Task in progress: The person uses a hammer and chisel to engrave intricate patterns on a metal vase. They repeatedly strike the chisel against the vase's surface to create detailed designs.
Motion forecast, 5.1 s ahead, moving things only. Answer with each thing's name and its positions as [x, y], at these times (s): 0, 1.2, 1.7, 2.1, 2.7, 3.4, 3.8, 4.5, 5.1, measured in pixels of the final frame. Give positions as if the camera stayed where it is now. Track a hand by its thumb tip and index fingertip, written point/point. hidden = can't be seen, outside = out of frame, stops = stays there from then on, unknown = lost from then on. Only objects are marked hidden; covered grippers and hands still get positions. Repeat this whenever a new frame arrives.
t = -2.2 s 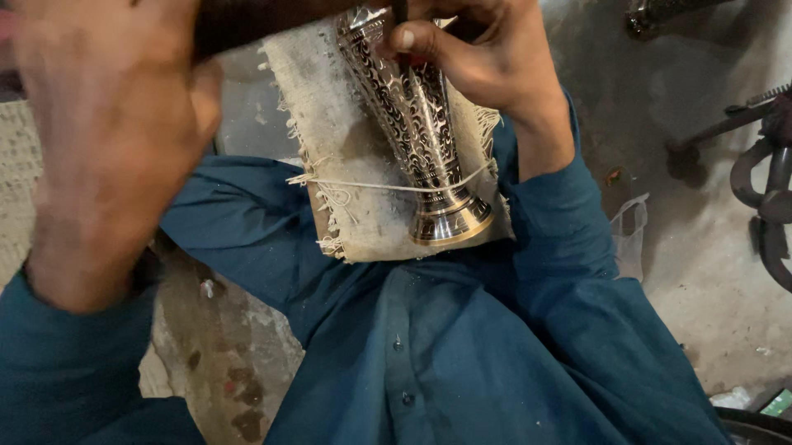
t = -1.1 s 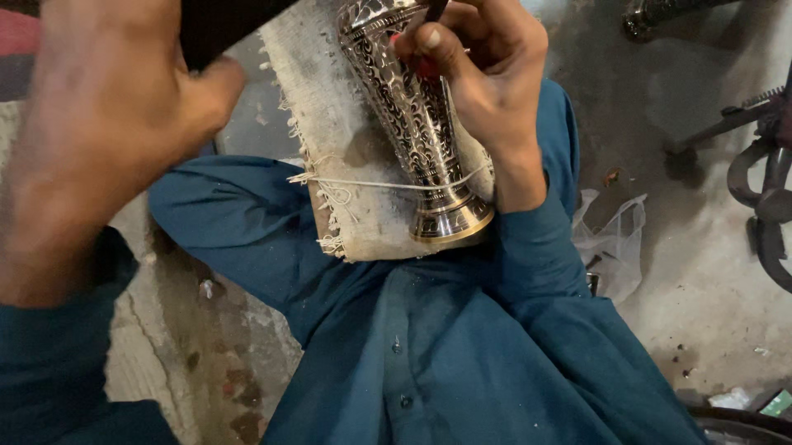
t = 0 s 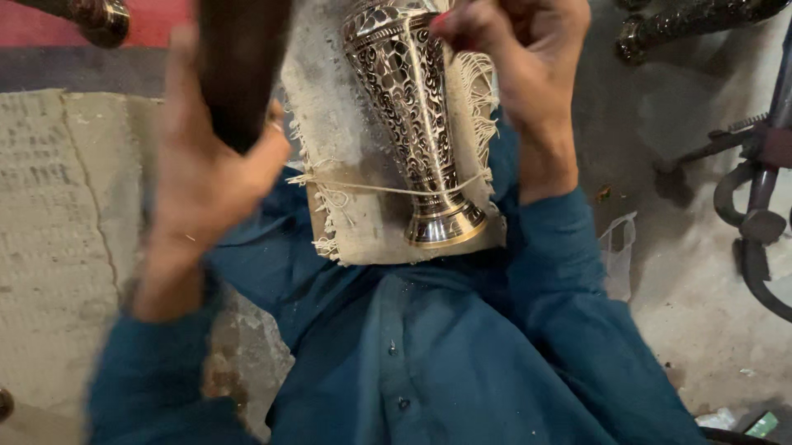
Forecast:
dark wooden mallet stick: [241, 56] [220, 48] [191, 39] [187, 29] [202, 15] [205, 26] [147, 3] [130, 134] [194, 115]
thin metal chisel: hidden hidden [380, 20] [377, 14] [373, 7] [393, 9] [390, 8] hidden hidden
left hand: [274, 118]/[235, 52] [204, 76]/[176, 13] [190, 78]/[173, 2] [195, 84]/[177, 15] [188, 69]/outside [208, 74]/outside [186, 50]/[172, 7] [279, 138]/[212, 101] [271, 170]/[218, 134]
right hand: [470, 8]/[466, 8] [393, 36]/[382, 30] [385, 35]/[380, 26] [388, 36]/[382, 22] [384, 34]/[377, 13] [401, 30]/[399, 21] [387, 33]/[393, 17] [443, 8]/[442, 7] unknown

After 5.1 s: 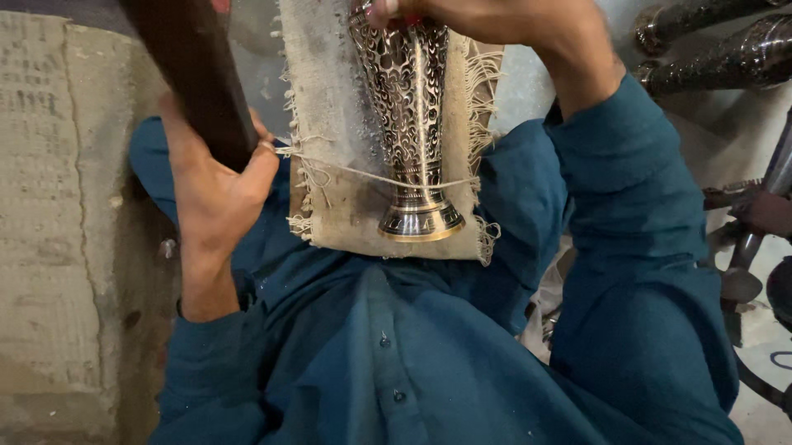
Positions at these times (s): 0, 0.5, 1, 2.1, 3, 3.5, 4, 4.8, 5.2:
dark wooden mallet stick: [192, 64] [189, 50] [207, 40] [231, 11] [198, 17] [251, 6] [201, 14] [285, 131] [285, 131]
left hand: [263, 138]/[213, 89] [223, 101]/[157, 11] [226, 84]/outside [226, 52]/outside [220, 57]/outside [195, 56]/outside [209, 92]/[166, 7] [320, 49]/[323, 49] [329, 53]/[344, 35]

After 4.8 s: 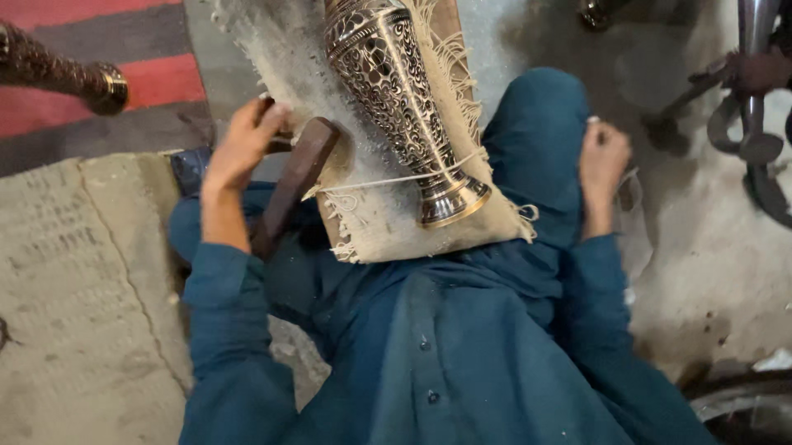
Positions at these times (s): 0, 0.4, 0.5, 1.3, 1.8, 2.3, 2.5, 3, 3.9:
dark wooden mallet stick: [295, 183] [295, 183] [295, 183] [295, 183] [295, 183] [297, 197] [285, 184] [162, 131] outside
thin metal chisel: hidden hidden hidden hidden hidden [472, 0] outside [403, 20] [404, 20]
left hand: [296, 100]/[296, 100] [305, 101]/[309, 81] [304, 102]/[306, 78] [308, 91]/[298, 66] [312, 78]/[304, 54] [325, 230]/[309, 204] [321, 222]/[298, 205] [292, 159]/[244, 126] [240, 62]/outside
right hand: [595, 101]/[593, 128] [654, 156]/[632, 179] [654, 169]/[630, 192] [702, 182]/[664, 205] [704, 72]/[691, 82] [464, 20]/[459, 1] [423, 7]/outside [392, 38]/[399, 2] [393, 39]/outside

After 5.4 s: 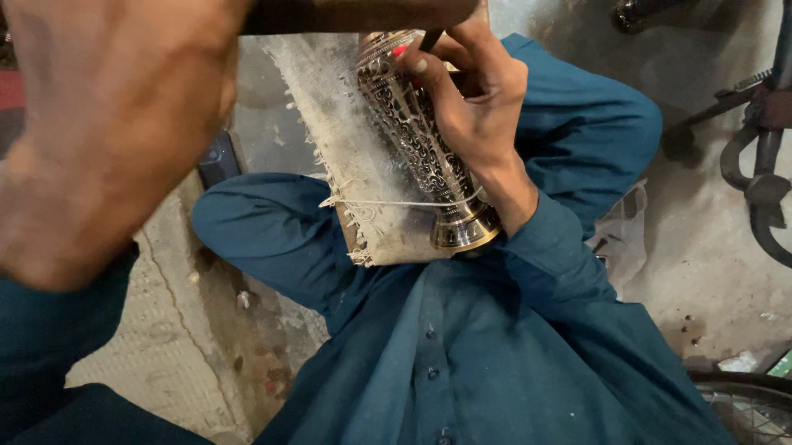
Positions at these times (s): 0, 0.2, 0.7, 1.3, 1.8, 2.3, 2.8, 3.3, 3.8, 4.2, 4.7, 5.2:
dark wooden mallet stick: [309, 15] [310, 12] [263, 1] outside [275, 19] [253, 123] [306, 79] [300, 70] [279, 85] [282, 75] [277, 60] [264, 64]
thin metal chisel: [427, 43] [427, 42] [425, 41] [423, 38] outside [414, 46] [413, 48] [413, 49] [413, 59] [413, 55] [412, 49] [417, 35]
left hand: [201, 49]/[207, 32] [198, 42]/[206, 28] [198, 43]/[201, 7] [213, 36]/outside [220, 75]/[226, 4] [347, 148]/[307, 115] [292, 139]/[254, 77] [267, 125]/[250, 46] [256, 123]/[248, 51] [254, 120]/[243, 57] [245, 110]/[235, 55] [253, 98]/[229, 31]
right hand: [416, 55]/[428, 17] [420, 52]/[429, 14] [415, 57]/[423, 17] [411, 55]/[425, 15] [465, 15]/outside [410, 62]/[403, 29] [407, 66]/[404, 28] [406, 66]/[404, 31] [404, 69]/[400, 34] [406, 69]/[400, 30] [405, 66]/[401, 30] [409, 52]/[408, 25]

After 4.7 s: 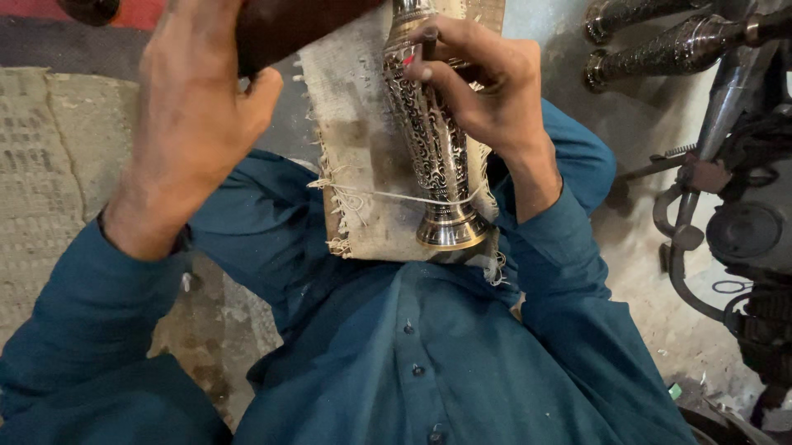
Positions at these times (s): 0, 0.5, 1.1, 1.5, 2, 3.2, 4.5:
dark wooden mallet stick: [291, 25] [277, 25] [277, 44] [185, 83] [314, 38] [408, 5] hidden
thin metal chisel: [428, 49] [434, 38] [471, 41] [495, 42] [472, 48] [459, 50] [452, 48]
left hand: [243, 69]/[254, 5] [257, 57]/outside [241, 91]/[244, 11] [317, 136]/[272, 90] [301, 94]/[281, 21] outside unknown
right hand: [417, 65]/[423, 28] [423, 53]/[428, 26] [422, 48]/[421, 31] [481, 52]/[495, 27] [454, 57]/[472, 37] [441, 59]/[462, 32] [435, 60]/[454, 26]

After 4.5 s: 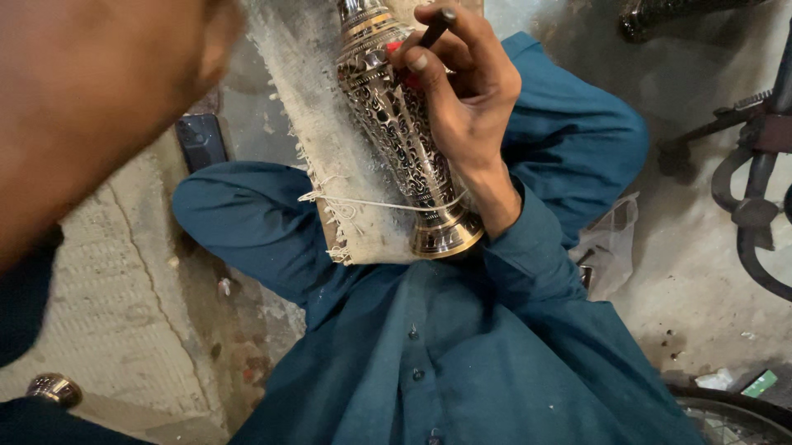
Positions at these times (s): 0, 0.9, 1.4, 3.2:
dark wooden mallet stick: hidden [376, 3] outside hidden
thin metal chisel: [431, 36] [428, 31] [429, 12] [427, 48]
right hand: [414, 52]/[428, 12] [413, 48]/[431, 4] [427, 30]/outside [414, 59]/[423, 21]

